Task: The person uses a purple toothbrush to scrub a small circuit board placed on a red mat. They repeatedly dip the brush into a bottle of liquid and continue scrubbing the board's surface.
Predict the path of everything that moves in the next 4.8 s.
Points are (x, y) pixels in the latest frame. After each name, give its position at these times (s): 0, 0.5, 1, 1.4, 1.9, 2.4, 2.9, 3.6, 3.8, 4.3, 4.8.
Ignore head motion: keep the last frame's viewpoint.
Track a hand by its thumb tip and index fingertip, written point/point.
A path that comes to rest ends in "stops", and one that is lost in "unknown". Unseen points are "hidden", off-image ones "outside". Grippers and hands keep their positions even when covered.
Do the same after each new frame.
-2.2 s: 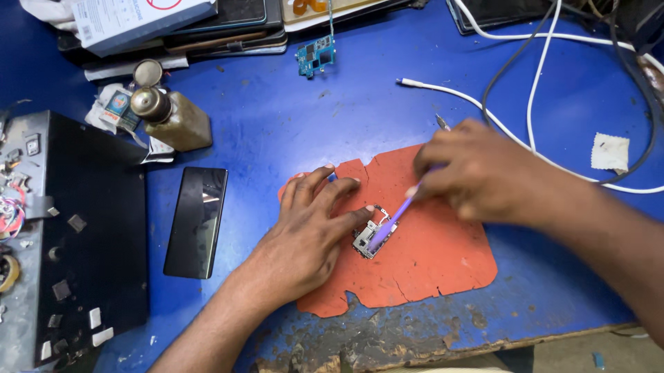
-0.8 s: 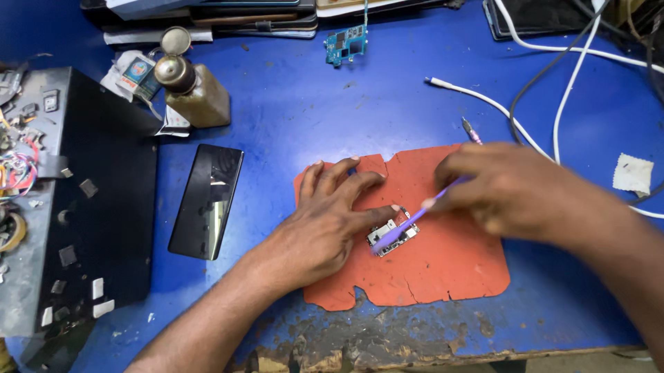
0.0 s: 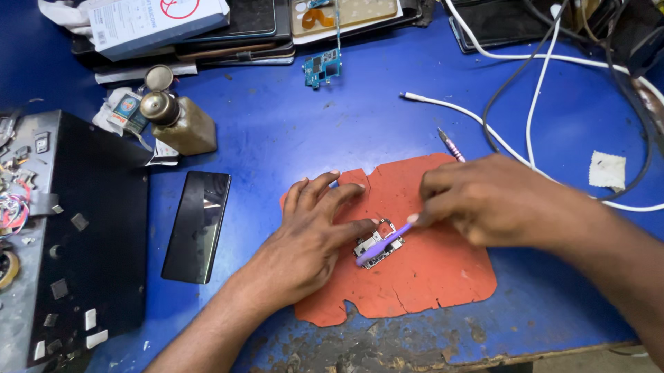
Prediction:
purple toothbrush: (396, 234) (394, 239) (408, 237) (397, 246) (405, 234) (398, 232) (385, 243) (413, 233) (396, 246) (399, 237) (414, 223)
right hand: (468, 217)/(428, 215) (469, 226)/(423, 223) (465, 221)/(420, 223) (470, 220)/(426, 222) (463, 223)/(418, 221) (467, 228)/(412, 221) (463, 223)/(419, 225) (473, 221)/(427, 223) (475, 234)/(427, 233) (475, 229)/(423, 223) (465, 215)/(431, 214)

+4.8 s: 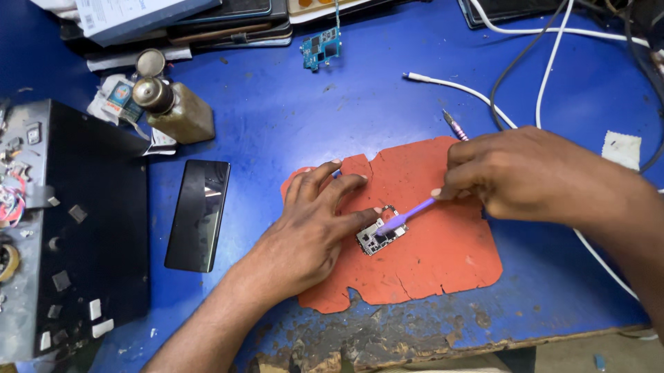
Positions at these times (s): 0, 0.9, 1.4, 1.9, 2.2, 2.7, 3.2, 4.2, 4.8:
purple toothbrush: (417, 209) (405, 209) (406, 209) (392, 233) (394, 231) (417, 213) (406, 228) (411, 211) (413, 211)
right hand: (470, 200)/(435, 199) (465, 212)/(423, 206) (469, 208)/(412, 205) (474, 216)/(430, 213) (474, 213)/(432, 218) (475, 208)/(434, 204) (480, 220)/(437, 219) (457, 211)/(432, 207) (473, 209)/(432, 207)

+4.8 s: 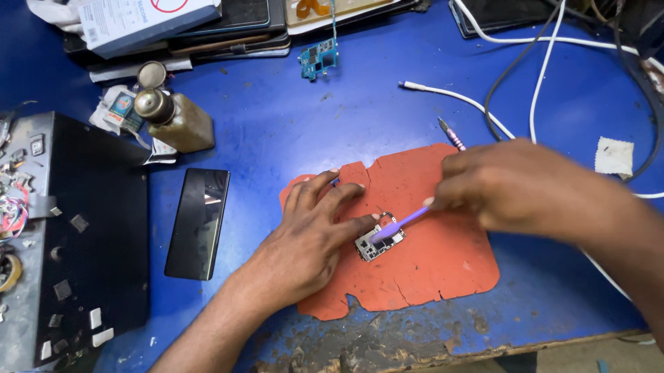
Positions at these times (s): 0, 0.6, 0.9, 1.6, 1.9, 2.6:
purple toothbrush: (411, 218) (415, 215) (415, 215) (397, 228) (388, 240) (391, 236)
right hand: (470, 216)/(430, 213) (472, 208)/(434, 207) (468, 210)/(432, 210) (475, 223)/(422, 216) (465, 225)/(423, 223) (468, 229)/(425, 227)

